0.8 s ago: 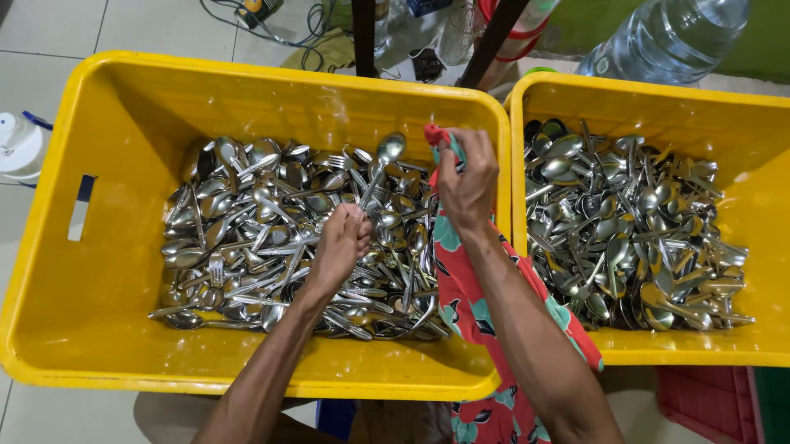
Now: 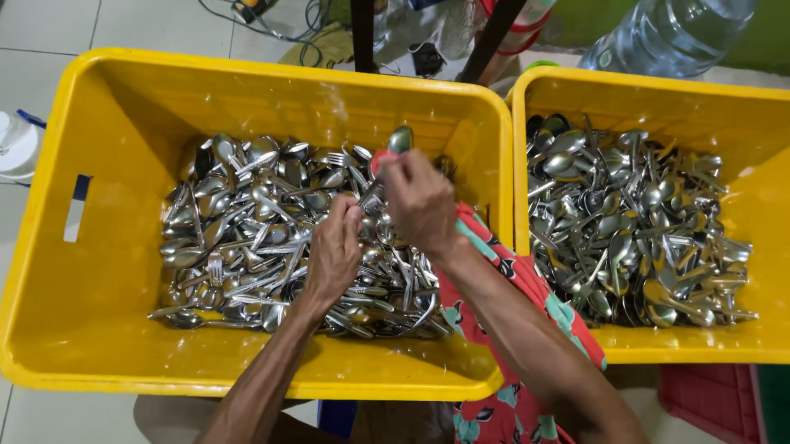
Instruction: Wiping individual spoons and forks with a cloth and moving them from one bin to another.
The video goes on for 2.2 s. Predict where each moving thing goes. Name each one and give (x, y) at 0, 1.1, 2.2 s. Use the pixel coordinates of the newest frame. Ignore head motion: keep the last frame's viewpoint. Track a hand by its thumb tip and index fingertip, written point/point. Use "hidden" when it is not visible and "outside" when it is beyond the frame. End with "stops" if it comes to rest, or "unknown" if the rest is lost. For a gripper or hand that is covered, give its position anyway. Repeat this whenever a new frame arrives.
metal spoon: (393, 150) (379, 151) (405, 162)
left hand: (353, 212)/(367, 218) (350, 205)/(367, 211) (394, 194)/(400, 184)
right hand: (386, 171)/(387, 176) (418, 166)/(419, 167) (398, 188)/(397, 195)

